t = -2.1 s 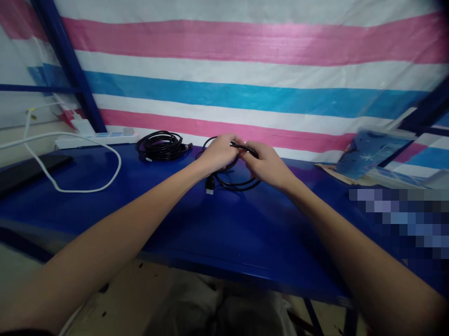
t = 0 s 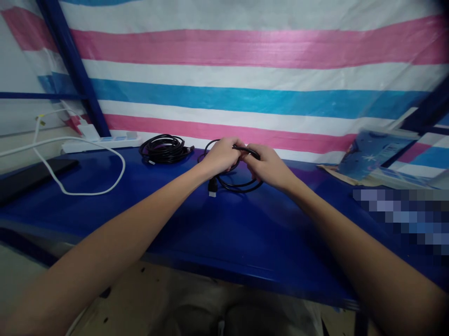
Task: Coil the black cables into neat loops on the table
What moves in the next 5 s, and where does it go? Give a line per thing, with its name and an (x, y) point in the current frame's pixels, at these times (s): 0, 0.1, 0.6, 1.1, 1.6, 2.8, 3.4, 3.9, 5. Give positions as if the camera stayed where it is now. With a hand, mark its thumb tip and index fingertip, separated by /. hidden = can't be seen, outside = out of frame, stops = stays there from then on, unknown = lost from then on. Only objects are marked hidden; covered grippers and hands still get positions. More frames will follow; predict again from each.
black HDMI cable: (234, 171) (234, 171) (235, 172) (237, 172) (237, 173) (248, 154) (247, 132) (261, 142) (269, 160)
left hand: (240, 153)/(245, 153) (241, 153)/(246, 153) (240, 153)/(246, 152) (240, 153)/(246, 154) (240, 154)/(246, 155) (235, 127)/(236, 126) (223, 122)/(228, 124) (250, 145)/(247, 149) (298, 159)/(294, 160)
right hand: (242, 156)/(238, 161) (242, 156)/(237, 160) (244, 156)/(234, 156) (245, 157)/(236, 160) (245, 158)/(237, 160) (251, 140)/(250, 142) (249, 141)/(251, 131) (269, 141)/(271, 136) unknown

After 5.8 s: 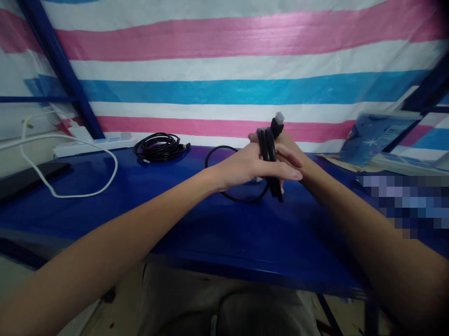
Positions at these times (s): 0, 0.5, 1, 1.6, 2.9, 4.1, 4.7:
black HDMI cable: (266, 162) (246, 162) (244, 171) (244, 161) (250, 109) (244, 149) (247, 149)
left hand: (303, 173)/(305, 169) (227, 142)/(240, 124) (235, 142)/(255, 130) (229, 142)/(238, 139) (221, 118)/(223, 115) (240, 133)/(240, 130) (245, 132)/(244, 127)

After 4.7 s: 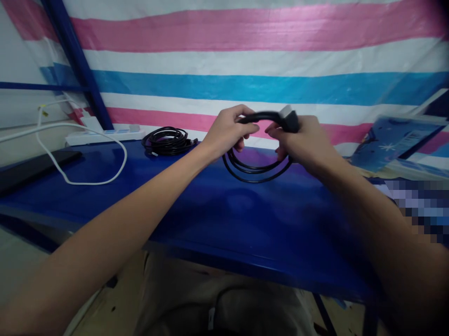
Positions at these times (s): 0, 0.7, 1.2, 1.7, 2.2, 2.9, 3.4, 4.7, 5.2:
black HDMI cable: (258, 147) (254, 163) (262, 157) (279, 138) (263, 128) (261, 156) (258, 155) (254, 158) (253, 157)
left hand: (259, 128)/(258, 123) (266, 152)/(254, 150) (266, 162)/(252, 158) (292, 139)/(259, 146) (251, 119)/(233, 128) (254, 159)/(237, 157) (252, 159)/(239, 157) (247, 153)/(236, 154) (259, 124)/(236, 146)
right hand: (267, 135)/(269, 138) (262, 149)/(265, 153) (267, 141)/(272, 142) (285, 126)/(285, 128) (260, 121)/(274, 133) (261, 149)/(279, 166) (261, 148)/(282, 163) (255, 154)/(270, 163) (257, 150)/(277, 166)

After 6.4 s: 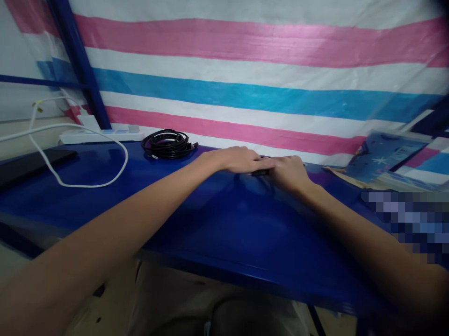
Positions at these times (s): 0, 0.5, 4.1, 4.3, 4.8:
left hand: (279, 165)/(258, 173) (260, 172)/(261, 166) (261, 172)/(258, 165) (261, 172)/(256, 168) (260, 175)/(260, 158)
right hand: (263, 170)/(261, 170) (264, 174)/(260, 168) (276, 160)/(272, 170) (273, 164)/(275, 177) (275, 161)/(272, 170)

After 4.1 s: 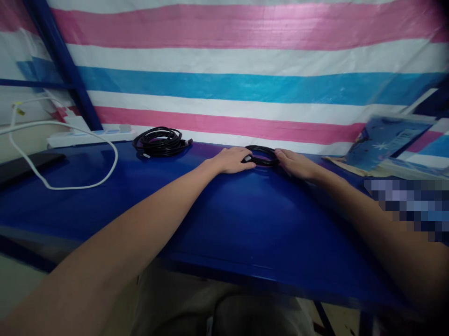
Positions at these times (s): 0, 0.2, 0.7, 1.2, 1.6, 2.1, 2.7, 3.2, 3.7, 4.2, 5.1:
black HDMI cable: (159, 141) (159, 141) (159, 141) (159, 141) (159, 141) (161, 141) (124, 98) (139, 78) (159, 50) (236, 164) (224, 167)
left hand: (257, 165)/(254, 158) (257, 165)/(252, 160) (256, 167)/(255, 150) (256, 166)/(255, 149) (196, 133)/(196, 121) (177, 142)/(172, 138) (107, 62)/(105, 63) unknown
right hand: (272, 151)/(268, 162) (269, 156)/(272, 169) (271, 152)/(268, 162) (275, 149)/(267, 155) (265, 137)/(259, 129) (260, 145)/(255, 141) (260, 146)/(252, 145) (257, 147)/(249, 146) (251, 134)/(253, 117) (256, 136)/(244, 143) (254, 149)/(256, 158)

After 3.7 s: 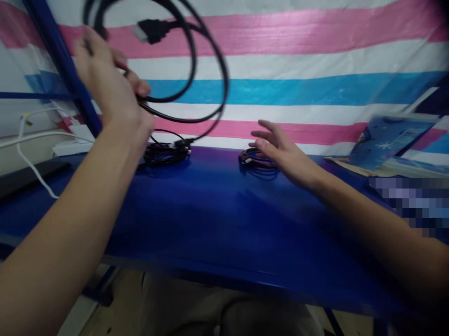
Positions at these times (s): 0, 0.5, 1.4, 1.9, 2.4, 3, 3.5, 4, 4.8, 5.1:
black HDMI cable: (163, 61) (243, 172) (229, 174) (251, 166) (271, 170) (233, 159) (231, 163) (259, 159) (243, 197) (254, 193)
left hand: (85, 32)/(108, 41) (222, 114)/(225, 129) (227, 132)/(229, 127) (250, 145)/(249, 128) (260, 162)/(258, 162) (207, 96)/(229, 124) (205, 108)/(207, 109) (243, 139)/(242, 127) (250, 145)/(248, 149) (254, 146)/(249, 152)
right hand: (254, 138)/(255, 120) (259, 140)/(247, 147) (257, 153)/(259, 162) (311, 108)/(300, 113) (311, 113)/(311, 115) (253, 168)/(255, 157) (248, 177)/(249, 158) (286, 126)/(279, 122) (278, 151)/(262, 130) (264, 141)/(279, 157)

